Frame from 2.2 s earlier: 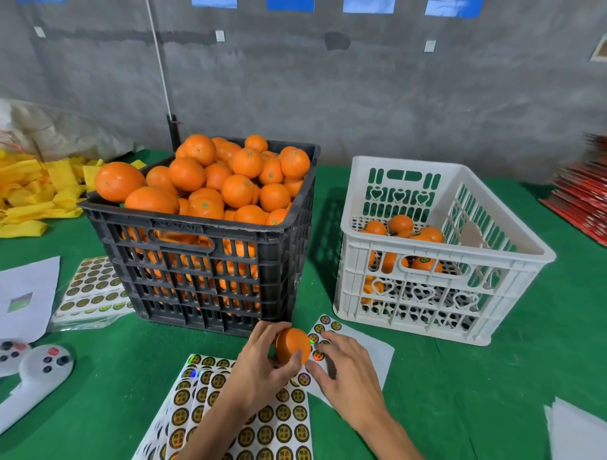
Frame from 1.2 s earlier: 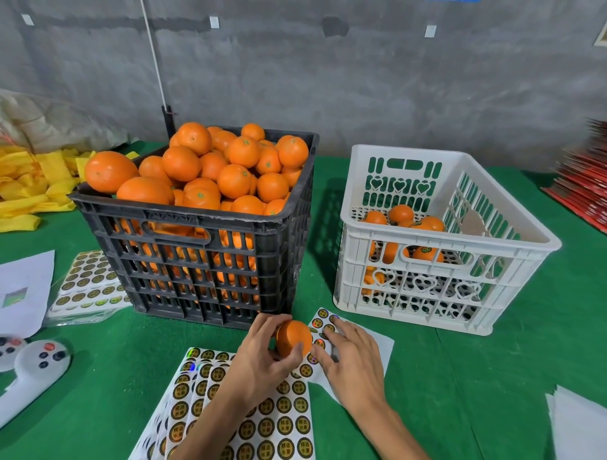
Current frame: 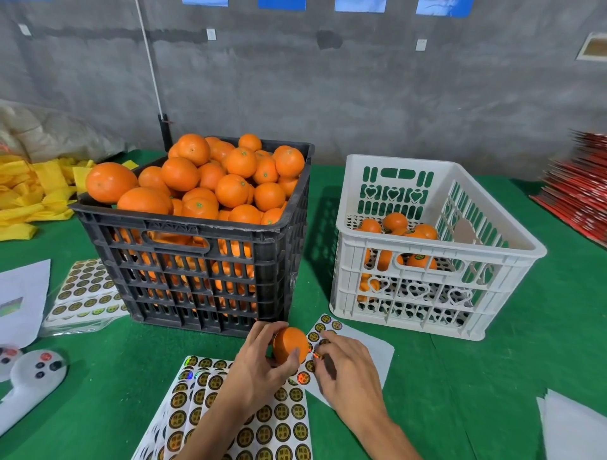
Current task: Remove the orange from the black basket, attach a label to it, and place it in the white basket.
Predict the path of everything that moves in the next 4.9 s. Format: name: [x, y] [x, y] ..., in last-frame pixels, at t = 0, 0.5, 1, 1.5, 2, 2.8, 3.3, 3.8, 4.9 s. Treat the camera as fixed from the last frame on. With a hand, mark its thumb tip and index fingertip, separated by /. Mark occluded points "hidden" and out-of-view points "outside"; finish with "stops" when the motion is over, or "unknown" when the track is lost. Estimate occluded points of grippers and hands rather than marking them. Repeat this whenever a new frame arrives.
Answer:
orange: [290, 345] [288, 345] [287, 342] [288, 343] [295, 341] [333, 269] [359, 220] stops
orange: [200, 203] [200, 203] [200, 203] [200, 203] [200, 203] [200, 203] [229, 198] [273, 190] [303, 342]
partly used sticker sheet: [347, 359] [356, 369] [356, 369] [356, 369] [356, 369] [356, 369] [356, 369] [356, 369] [346, 374]
left hand: [300, 350]/[289, 324] [298, 349]/[290, 323] [294, 342]/[287, 319] [286, 341]/[284, 318] [298, 351]/[287, 321] [313, 191]/[312, 189] [248, 222]/[224, 205] [290, 208]/[285, 165] [321, 361]/[310, 323]
right hand: [314, 360]/[311, 352] [304, 354]/[298, 343] [292, 380]/[289, 337] [290, 386]/[292, 339] [289, 392]/[307, 342] [363, 219]/[377, 185] [307, 252]/[307, 229] [307, 254]/[312, 217] [318, 354]/[323, 340]

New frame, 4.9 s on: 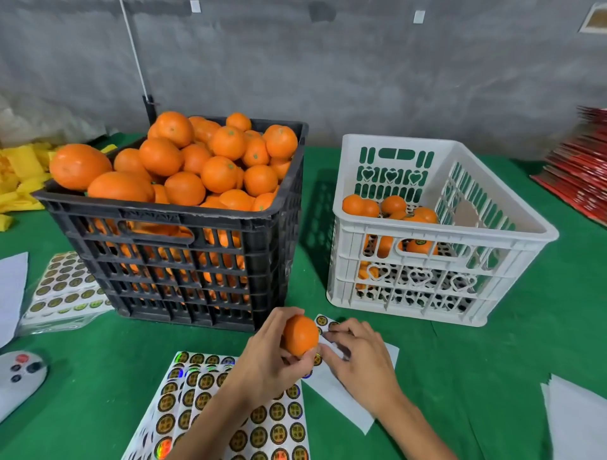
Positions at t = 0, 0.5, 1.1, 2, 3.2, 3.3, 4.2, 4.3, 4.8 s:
orange: [300, 336] [300, 343] [305, 353] [302, 332] hidden hidden hidden hidden hidden
orange: [229, 142] [229, 142] [229, 142] [229, 142] [227, 141] [211, 126] [291, 334] [289, 333] [295, 340]
partly used sticker sheet: [346, 372] [347, 375] [354, 377] [381, 356] [381, 356] [381, 356] [381, 356] [381, 356] [358, 414]
left hand: [319, 354]/[306, 315] [319, 363]/[312, 324] [316, 372]/[316, 332] [324, 346]/[309, 311] [228, 170]/[216, 143] [238, 157]/[224, 131] [305, 331]/[292, 311] [299, 327]/[290, 309] [301, 337]/[294, 315]
right hand: [316, 346]/[321, 331] [328, 338]/[323, 336] [337, 327]/[331, 330] [305, 366]/[303, 319] [365, 223]/[372, 205] [365, 223]/[371, 204] [318, 345]/[320, 317] [314, 349]/[318, 321] [316, 341]/[315, 338]

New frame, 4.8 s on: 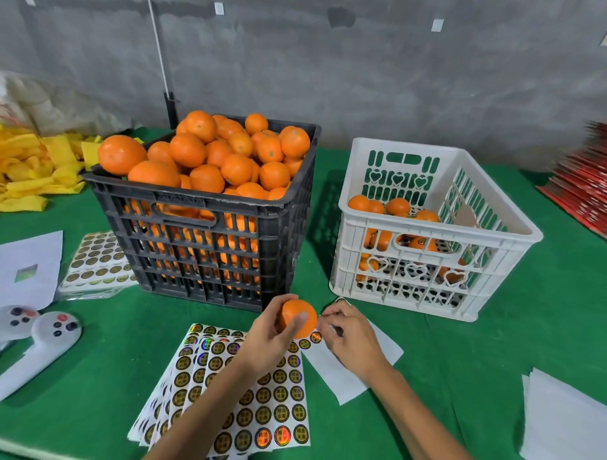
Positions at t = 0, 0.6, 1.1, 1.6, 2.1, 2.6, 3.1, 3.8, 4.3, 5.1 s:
orange: [298, 318] [295, 317] [337, 244] hidden hidden hidden hidden hidden hidden hidden
orange: [237, 169] [237, 169] [237, 169] [241, 163] [245, 158] [309, 176] [314, 299] [324, 300] [318, 311] [315, 310]
partly used sticker sheet: [345, 355] [361, 344] [361, 344] [361, 344] [361, 344] [361, 344] [361, 344] [353, 353] [361, 350] [371, 358]
left hand: [304, 314]/[298, 297] [300, 309]/[299, 299] [324, 239]/[325, 223] [261, 161]/[251, 142] [257, 168]/[249, 140] [320, 185]/[304, 149] [320, 295]/[306, 281] [333, 303]/[320, 282] [325, 306]/[311, 297] [320, 303]/[309, 298]
right hand: [317, 323]/[316, 321] [312, 308]/[307, 305] [326, 266]/[357, 230] [373, 194]/[389, 170] [340, 211]/[346, 190] [313, 223]/[323, 189] [340, 317]/[334, 306] [330, 325]/[337, 314] [340, 319]/[336, 322] [324, 326]/[326, 308]

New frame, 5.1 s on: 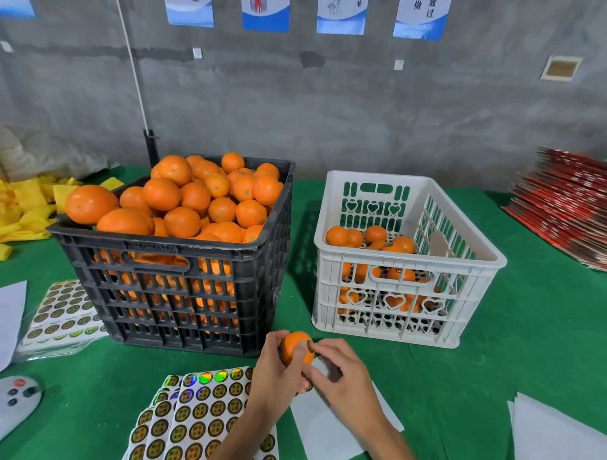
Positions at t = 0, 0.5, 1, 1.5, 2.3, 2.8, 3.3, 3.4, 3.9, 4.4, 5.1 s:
orange: [297, 349] [313, 283] hidden hidden hidden hidden hidden hidden hidden hidden hidden
orange: hidden hidden hidden hidden [317, 333] [309, 355] [305, 356] [306, 355] [305, 357] [306, 358] [302, 351]
partly used sticker sheet: [334, 410] [334, 410] [334, 410] [334, 410] [334, 410] [334, 410] [334, 410] [334, 410] [350, 423] [357, 417] [357, 417]
left hand: [302, 342]/[290, 336] [319, 280]/[308, 262] [327, 186]/[332, 169] [222, 249]/[203, 246] [331, 345]/[318, 312] [315, 352]/[308, 339] [307, 348]/[303, 338] [307, 347]/[304, 339] [308, 350]/[305, 341] [308, 351]/[307, 342] [301, 346]/[305, 343]
right hand: [307, 367]/[308, 346] [321, 310]/[331, 279] [347, 242]/[359, 212] [301, 267]/[307, 239] [325, 355]/[336, 317] [331, 372]/[345, 341] [339, 378]/[339, 362] [342, 374]/[340, 363] [344, 372]/[339, 374] [360, 351]/[355, 354] [311, 367]/[312, 347]

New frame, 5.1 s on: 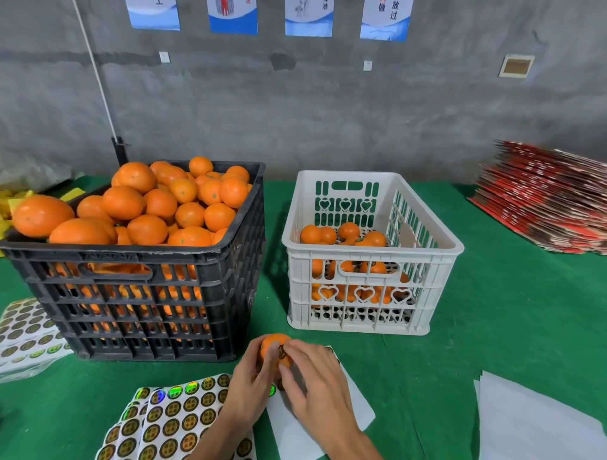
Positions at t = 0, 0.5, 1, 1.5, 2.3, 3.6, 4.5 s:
orange: [276, 351] [279, 353] [274, 349] [338, 208] hidden hidden hidden
left hand: [274, 346]/[279, 343] [277, 343]/[279, 339] [268, 336]/[276, 337] [343, 216]/[331, 181] [197, 248]/[205, 225] [293, 356]/[274, 328] [299, 365]/[282, 330]
right hand: [283, 366]/[284, 346] [302, 357]/[301, 348] [279, 381]/[287, 344] [322, 248]/[367, 210] [300, 278]/[317, 243] [310, 360]/[326, 334] [308, 368]/[316, 357]

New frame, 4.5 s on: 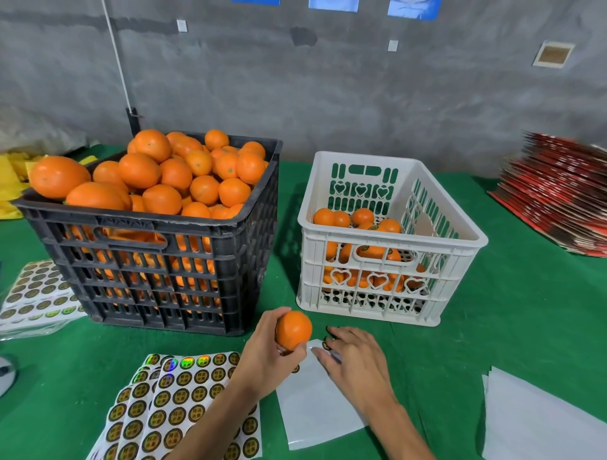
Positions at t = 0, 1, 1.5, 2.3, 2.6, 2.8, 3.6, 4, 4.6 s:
orange: [293, 330] [300, 340] [301, 340] [349, 203] hidden hidden hidden hidden hidden
orange: [98, 197] [98, 197] [98, 197] [98, 197] [98, 197] [98, 197] [126, 138] [319, 267] [300, 329]
left hand: [307, 346]/[291, 310] [310, 352]/[296, 319] [312, 354]/[298, 320] [370, 221]/[346, 179] [319, 163]/[317, 150] [193, 164]/[167, 145] [174, 171]/[169, 155] [331, 285]/[325, 240] [310, 324]/[295, 307]
right hand: [315, 349]/[323, 339] [321, 349]/[319, 347] [329, 334]/[326, 332] [343, 243]/[380, 202] [328, 194]/[337, 165] [280, 205]/[285, 177] [241, 213]/[244, 183] [300, 288]/[332, 239] [321, 351]/[336, 329]

